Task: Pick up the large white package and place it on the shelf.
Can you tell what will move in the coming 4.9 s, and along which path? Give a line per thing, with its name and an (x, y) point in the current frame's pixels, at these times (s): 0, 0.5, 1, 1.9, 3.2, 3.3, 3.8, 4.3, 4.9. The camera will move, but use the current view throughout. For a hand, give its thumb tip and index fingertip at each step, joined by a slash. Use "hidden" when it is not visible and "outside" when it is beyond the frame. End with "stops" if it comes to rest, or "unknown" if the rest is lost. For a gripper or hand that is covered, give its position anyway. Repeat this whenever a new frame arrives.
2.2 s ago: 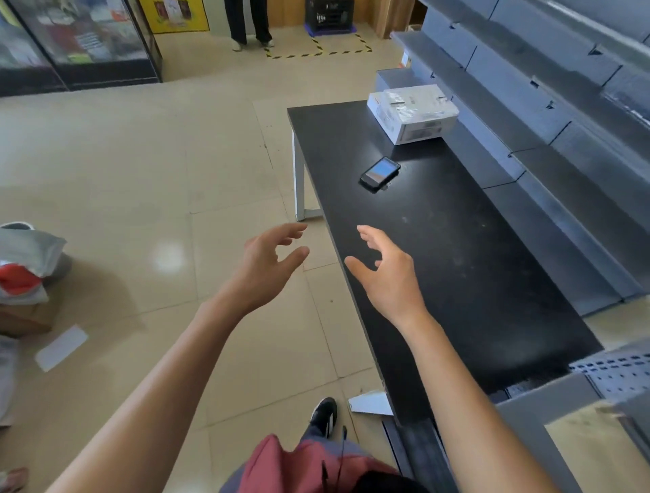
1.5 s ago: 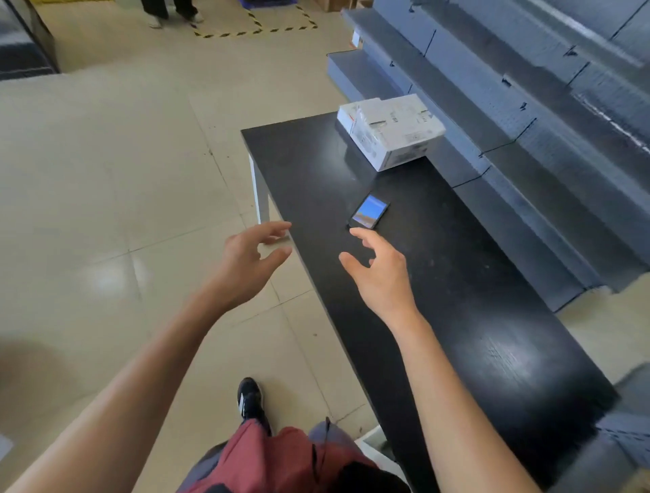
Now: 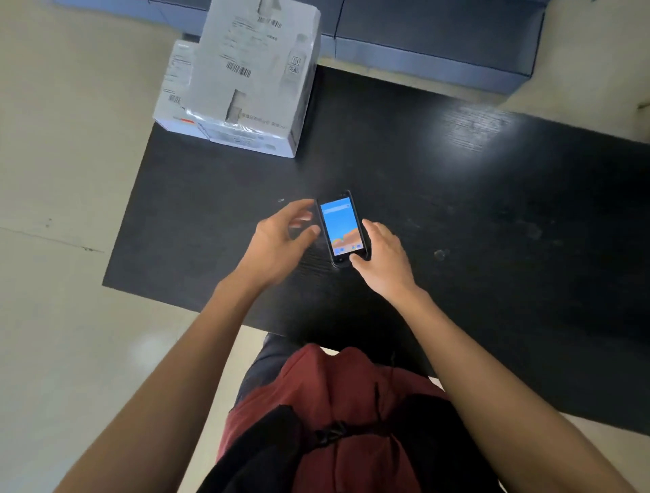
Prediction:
large white box with bottle print: (254, 73) (254, 73) (254, 73) (254, 73) (254, 73) (254, 73) (254, 73) (262, 69) (311, 72)
black handheld scanner with blue screen: (342, 228) (338, 221) (328, 206) (261, 130) (275, 201) (280, 208) (283, 214) (286, 218) (286, 218)
left hand: (313, 228)/(313, 203) (278, 198)/(284, 181) (248, 167)/(254, 148) (223, 150)/(224, 117) (216, 173)/(210, 135) (213, 173)/(207, 136) (211, 161)/(204, 123) (233, 127)/(212, 75) (268, 137)/(264, 79)
right hand: (353, 256)/(367, 222) (320, 251)/(362, 211) (311, 230)/(353, 198) (242, 148)/(276, 137) (267, 229)/(299, 188) (272, 237)/(301, 196) (276, 233)/(305, 198) (273, 140)/(306, 91) (310, 152)/(350, 108)

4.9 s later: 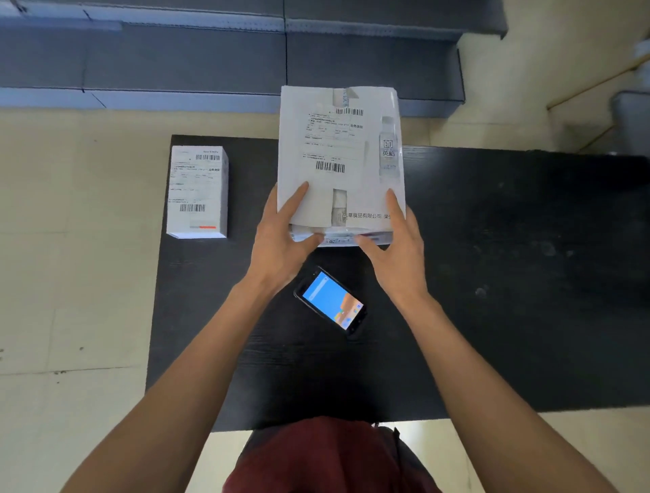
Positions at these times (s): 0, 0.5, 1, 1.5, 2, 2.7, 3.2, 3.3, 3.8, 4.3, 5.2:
large white box with bottle print: (340, 163) (620, 296) outside outside outside outside outside outside outside outside outside
left hand: (319, 235)/(306, 182) (505, 343)/(529, 284) outside outside outside outside outside outside outside outside outside
right hand: (361, 238)/(393, 191) (540, 360)/(617, 333) outside outside outside outside outside outside outside outside outside

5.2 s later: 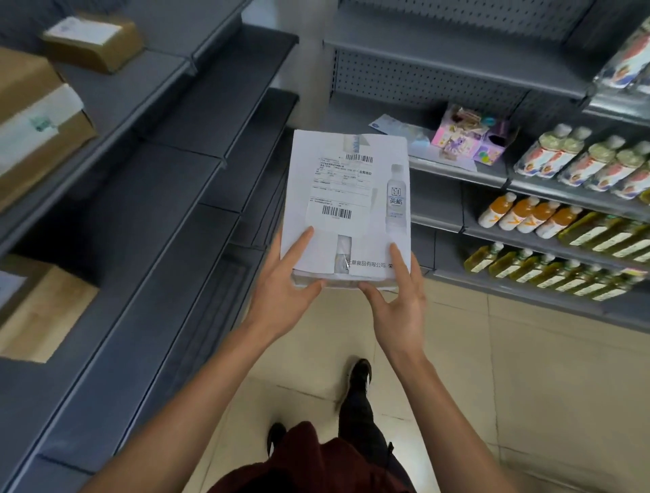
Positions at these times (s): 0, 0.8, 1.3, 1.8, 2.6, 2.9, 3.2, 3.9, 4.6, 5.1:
large white box with bottle print: (346, 207) (266, 151) (191, 161) (176, 176) (154, 189) (143, 190) (134, 188) (124, 189) stops
left hand: (323, 283)/(311, 228) (280, 218)/(248, 185) (224, 219)/(183, 194) (216, 223)/(178, 207) (185, 226)/(155, 217) (167, 225)/(138, 214) (155, 220)/(126, 211) (140, 218)/(106, 207) (150, 225)/(117, 222) (144, 234)/(111, 239)
right hand: (362, 283)/(394, 244) (309, 201)/(311, 161) (250, 188)/(237, 160) (234, 187)/(215, 171) (209, 199)/(192, 186) (193, 196)/(178, 184) (181, 192)/(166, 181) (166, 189)/(151, 178) (182, 190)/(165, 183) (167, 203)/(143, 197)

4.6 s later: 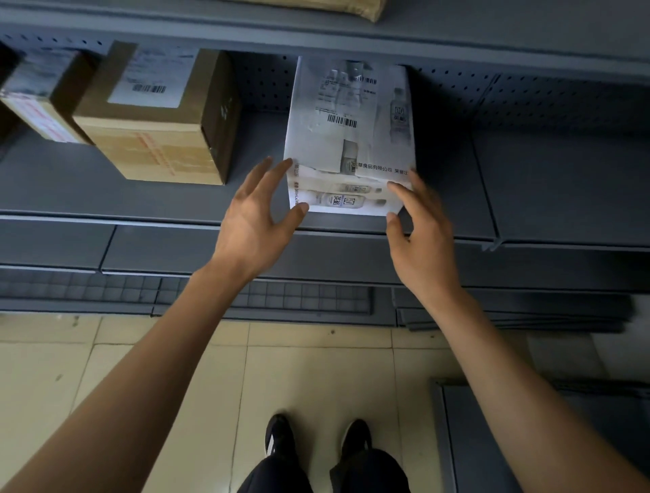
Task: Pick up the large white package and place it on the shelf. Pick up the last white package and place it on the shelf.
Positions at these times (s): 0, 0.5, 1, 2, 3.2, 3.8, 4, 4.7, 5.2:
left hand: (303, 202)/(288, 158) (214, 215)/(194, 168) outside unknown
right hand: (390, 216)/(390, 186) (317, 217)/(313, 172) outside unknown

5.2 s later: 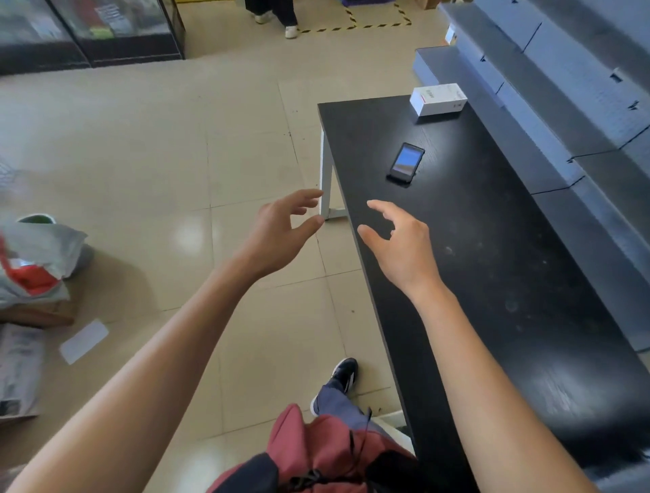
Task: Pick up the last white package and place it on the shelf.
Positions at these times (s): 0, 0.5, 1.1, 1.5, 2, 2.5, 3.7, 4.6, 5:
black handheld scanner with blue screen: (406, 163) (406, 163) (406, 163) (406, 163) (406, 160) (406, 169) (417, 117) (412, 110) (410, 117)
left hand: (321, 216)/(321, 192) (333, 155)/(333, 141) (339, 107)/(346, 101) (376, 105)/(384, 102) (387, 119)/(394, 119) (398, 109)/(406, 108) (401, 105)/(416, 99) (401, 106)/(414, 105) (399, 108)/(414, 106)
right hand: (362, 226)/(369, 201) (365, 162)/(371, 149) (370, 119)/(381, 114) (403, 120)/(415, 120) (403, 151)/(420, 152) (390, 159)/(420, 162) (407, 100)/(429, 115) (402, 98)/(421, 112) (398, 107)/(423, 120)

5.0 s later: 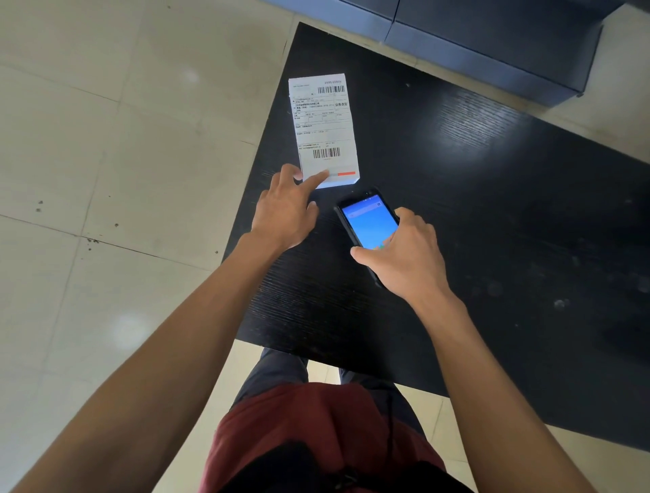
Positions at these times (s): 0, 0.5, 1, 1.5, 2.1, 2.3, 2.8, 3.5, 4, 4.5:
small white box with shipping label: (324, 130) (323, 130) (324, 130) (330, 133) (495, 193) (584, 267) outside outside outside outside
left hand: (310, 201)/(318, 170) (310, 200)/(319, 168) (315, 191)/(307, 142) (319, 182)/(312, 135) (456, 240)/(471, 192) (536, 314)/(560, 264) outside outside outside outside
right hand: (356, 248)/(395, 212) (353, 254)/(391, 220) (343, 202)/(382, 169) (340, 170)/(349, 158) (484, 254)/(513, 241) (561, 332)/(602, 329) outside outside outside outside

